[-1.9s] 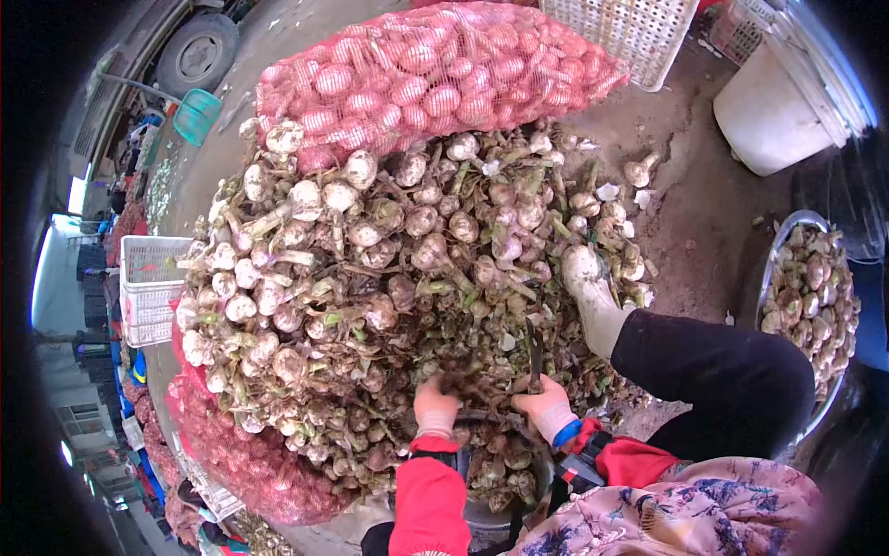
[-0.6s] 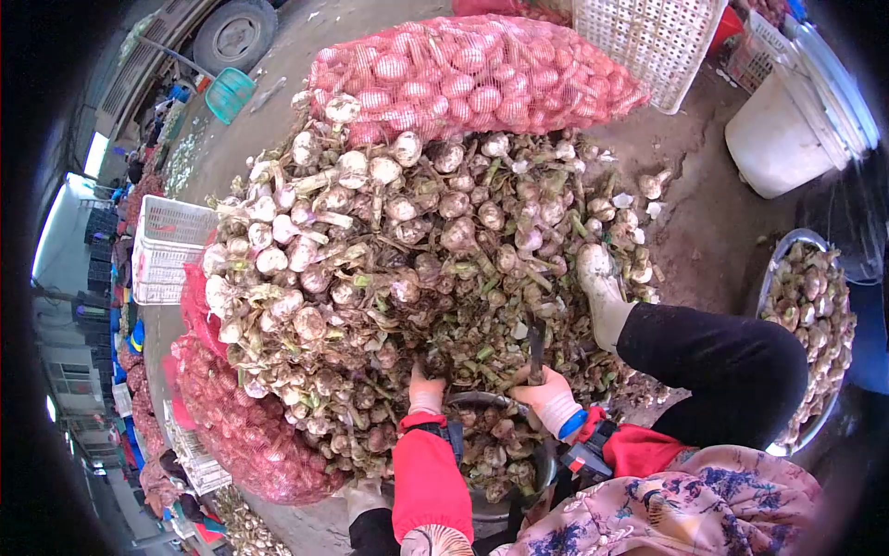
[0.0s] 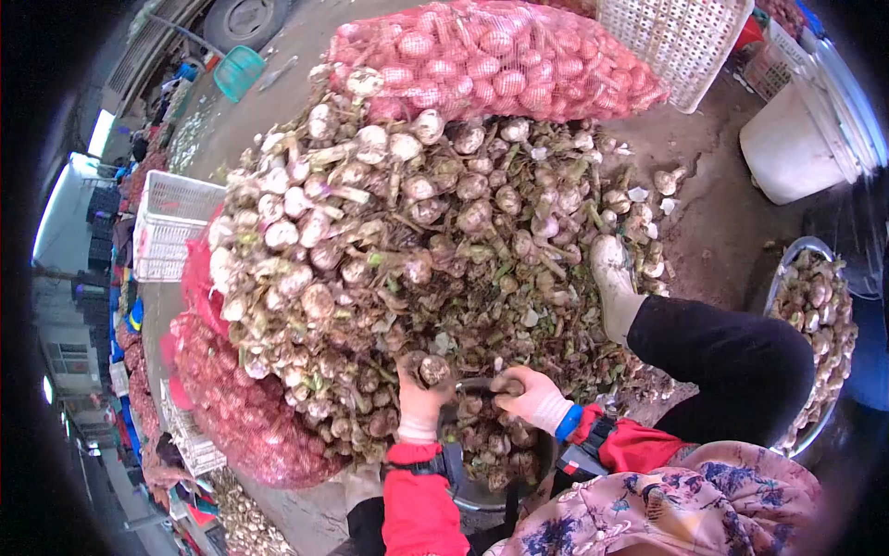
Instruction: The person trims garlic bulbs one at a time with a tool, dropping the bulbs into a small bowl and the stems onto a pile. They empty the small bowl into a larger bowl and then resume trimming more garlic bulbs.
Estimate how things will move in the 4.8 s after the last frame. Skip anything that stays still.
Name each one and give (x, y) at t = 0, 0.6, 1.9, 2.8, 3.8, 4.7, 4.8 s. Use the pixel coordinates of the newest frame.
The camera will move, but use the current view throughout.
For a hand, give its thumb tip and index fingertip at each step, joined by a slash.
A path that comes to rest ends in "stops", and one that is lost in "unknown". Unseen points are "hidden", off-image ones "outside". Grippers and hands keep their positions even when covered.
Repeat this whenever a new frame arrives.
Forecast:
wide-bladed trimming knife: (486, 385) (484, 498) (493, 372) (477, 449) (500, 412) (508, 389) (501, 373)
garlic bulb: (433, 371) (466, 492) hidden hidden hidden hidden hidden
garlic bulb: hidden hidden (397, 341) (451, 474) (432, 509) hidden hidden
left hand: (450, 374)/(418, 355) (483, 498)/(460, 477) (409, 353)/(377, 334) (478, 476)/(445, 460) (448, 507)/(432, 500) (393, 385)/(383, 380) (403, 380)/(391, 361)
right hand: (497, 399)/(496, 386) (513, 478)/(499, 468) (495, 414)/(495, 400) (492, 466)/(482, 443) (518, 430)/(513, 415) (504, 414)/(504, 402) (499, 415)/(501, 401)

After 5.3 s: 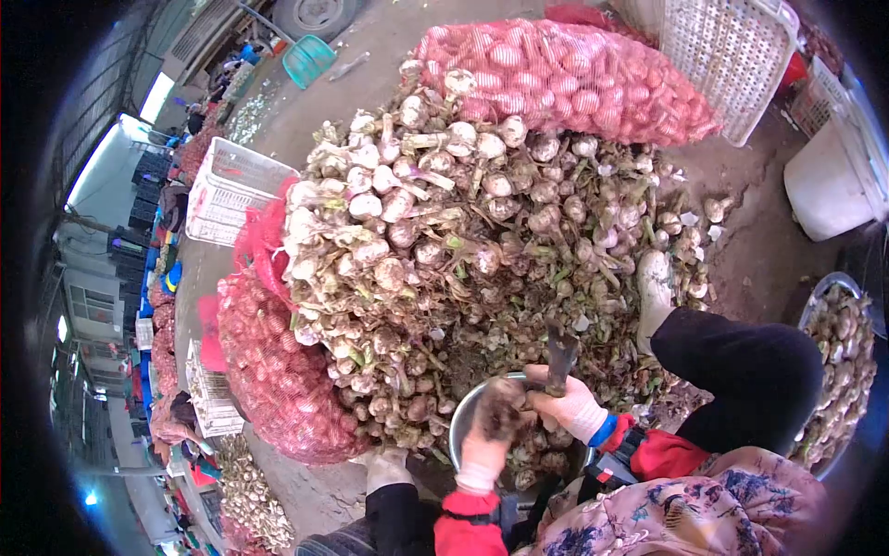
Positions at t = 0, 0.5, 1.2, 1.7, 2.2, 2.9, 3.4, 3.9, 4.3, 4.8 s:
wide-bladed trimming knife: (558, 364) (522, 466) (579, 387) (533, 435) (556, 386) (510, 440) (537, 439) (523, 450) (564, 393) (569, 353)
garlic bulb: (500, 406) (494, 466) (501, 492) (481, 461) hidden hidden hidden hidden hidden hidden
garlic bulb: hidden hidden hidden hidden (469, 383) (492, 424) (512, 472) (476, 463) (519, 453) hidden
left hand: (515, 419)/(487, 387) (525, 480)/(486, 443) (520, 496)/(483, 470) (481, 468)/(485, 450) (472, 382)/(463, 371) (510, 439)/(489, 414) (537, 477)/(498, 455) (485, 473)/(484, 445) (511, 469)/(490, 451) (481, 325)/(483, 320)
right hand: (528, 399)/(527, 381) (553, 461)/(540, 447) (572, 400)/(576, 384) (546, 436)/(541, 424) (550, 405)/(549, 394) (541, 435)/(532, 423) (563, 445)/(556, 431) (543, 455)/(533, 446) (566, 404)/(565, 390) (553, 386)/(553, 374)

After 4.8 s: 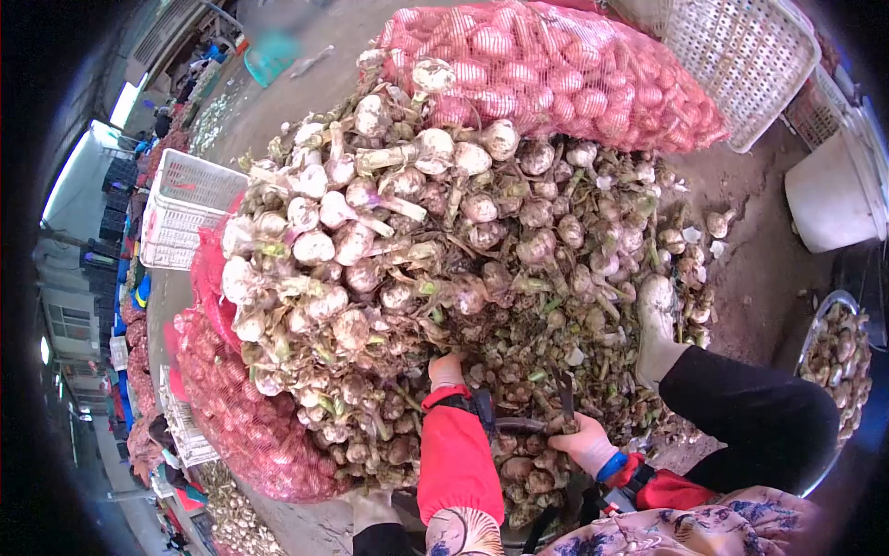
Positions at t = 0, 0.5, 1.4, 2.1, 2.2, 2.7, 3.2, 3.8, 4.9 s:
wide-bladed trimming knife: (567, 403) (577, 414) (528, 546) (552, 494) (531, 508) (573, 427) (562, 413) (513, 535) (562, 442)
garlic bulb: hidden (524, 418) (516, 538) (459, 550) (468, 552) (513, 503) hidden hidden hidden
garlic bulb: hidden hidden hidden hidden hidden hidden (455, 264) (507, 520) outside
left hand: (461, 359)/(463, 352) (507, 419)/(521, 409) (496, 543)/(503, 519) (471, 554)/(463, 540) outside/(472, 540) (520, 513)/(482, 489) (471, 297)/(470, 278) (533, 539)/(495, 500) outside/(471, 537)
right hand: (550, 441)/(550, 427) (544, 441)/(546, 413) (564, 525)/(553, 517) (564, 501)/(559, 492) (552, 512)/(544, 504) (566, 443)/(567, 426) (552, 447)/(551, 436) (555, 520)/(542, 510) (555, 458)/(556, 445)

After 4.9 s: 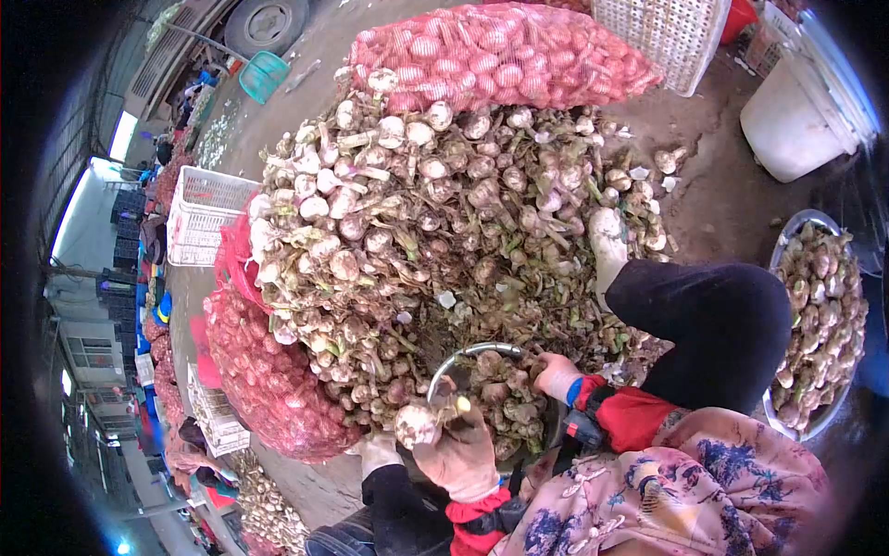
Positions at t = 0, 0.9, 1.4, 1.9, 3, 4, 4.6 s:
wide-bladed trimming knife: (531, 363) (551, 295) (480, 427) (499, 433) (520, 375) (535, 297) (479, 440)
garlic bulb: hidden (480, 271) (464, 408) (476, 432) (423, 416) hidden hidden
garlic bulb: hidden hidden hidden hidden hidden (480, 321) (468, 423)
left hand: (415, 439)/(417, 401) (488, 274)/(488, 264) (448, 405)/(456, 390) (506, 444)/(459, 414) (426, 429)/(424, 405) (475, 367)/(469, 343) (495, 438)/(459, 408)
right hand: (524, 377)/(526, 367) (526, 324)/(530, 316) (515, 413)/(503, 403) (524, 422)/(510, 411) (526, 384)/(522, 374) (502, 337)/(498, 317) (521, 423)/(508, 416)

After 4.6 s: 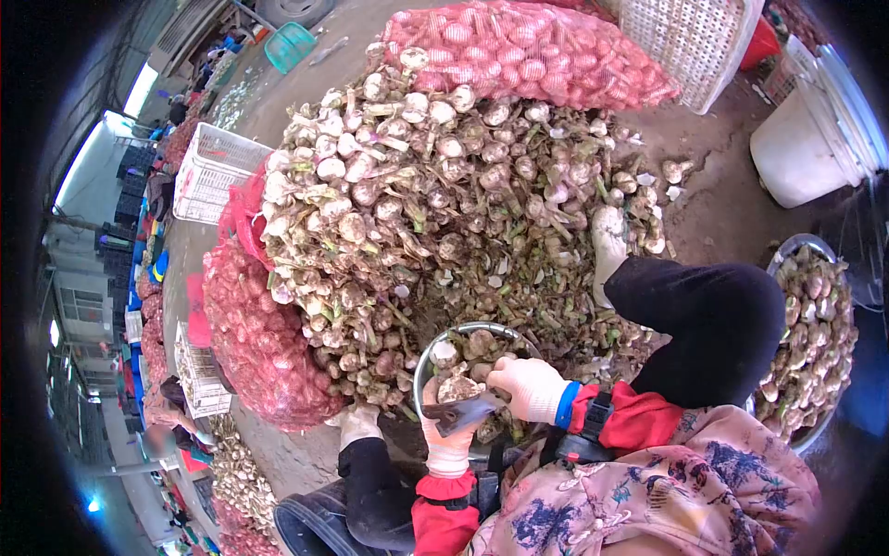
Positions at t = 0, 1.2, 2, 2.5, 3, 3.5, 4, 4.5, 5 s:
wide-bladed trimming knife: (465, 410) (525, 340) (527, 287) (508, 307) (467, 417) (546, 348) (468, 384) (543, 296) (530, 286)
garlic bulb: hidden hidden (457, 263) (462, 369) (459, 393) (478, 435) (395, 387) hidden hidden
left hand: (483, 408)/(450, 375) (462, 387)/(454, 371) (459, 276)/(450, 250) (492, 383)/(452, 350) (480, 418)/(452, 382) (461, 414)/(476, 392) (408, 368)/(426, 351) (458, 402)/(470, 390) (456, 307)/(446, 299)
right hand: (510, 397)/(497, 389) (521, 350)/(527, 336) (505, 313)/(509, 299) (489, 357)/(480, 337) (512, 402)/(497, 390) (548, 367)/(545, 358) (495, 385)/(486, 368) (524, 330)/(529, 317) (507, 319)/(510, 311)

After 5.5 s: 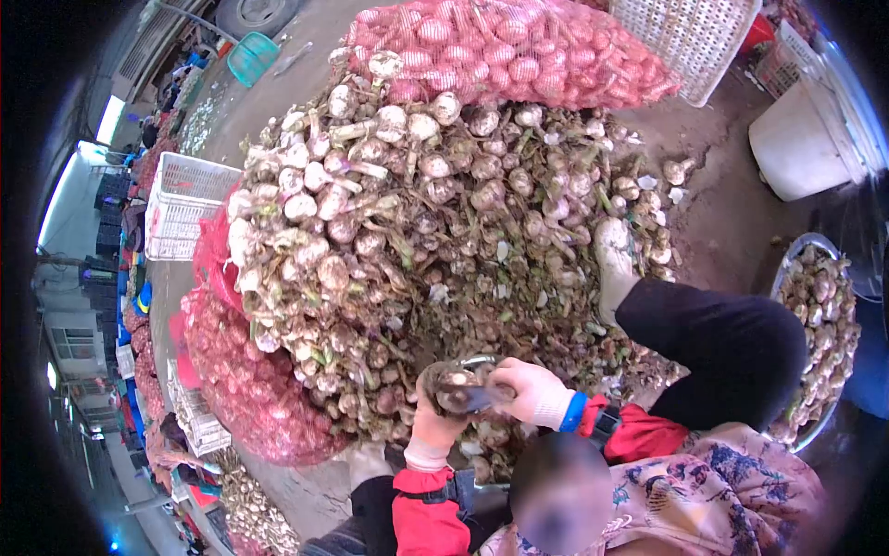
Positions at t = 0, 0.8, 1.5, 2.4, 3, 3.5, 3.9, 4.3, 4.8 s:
wide-bladed trimming knife: (475, 398) (548, 345) (522, 371) (505, 346) (479, 420) (482, 476) (490, 474) (511, 385) (474, 420)
garlic bulb: (451, 388) (496, 504) (428, 484) hidden hidden hidden hidden hidden hidden
garlic bulb: hidden hidden hidden (388, 353) (434, 476) (465, 462) (472, 460) (419, 479) (437, 470)
left hand: (483, 415)/(442, 367) (508, 509)/(476, 474) (443, 484)/(433, 469) (401, 362)/(373, 341) (396, 479)/(407, 439) (497, 482)/(461, 444) (490, 469)/(460, 441) (439, 476)/(415, 466) (460, 465)/(453, 442)
right hand: (499, 401)/(491, 387) (562, 363)/(555, 352) (518, 391)/(520, 380) (498, 387)/(506, 372) (506, 441)/(497, 425) (520, 453)/(503, 446) (519, 450)/(508, 442) (520, 396)/(517, 385) (503, 426)/(493, 415)

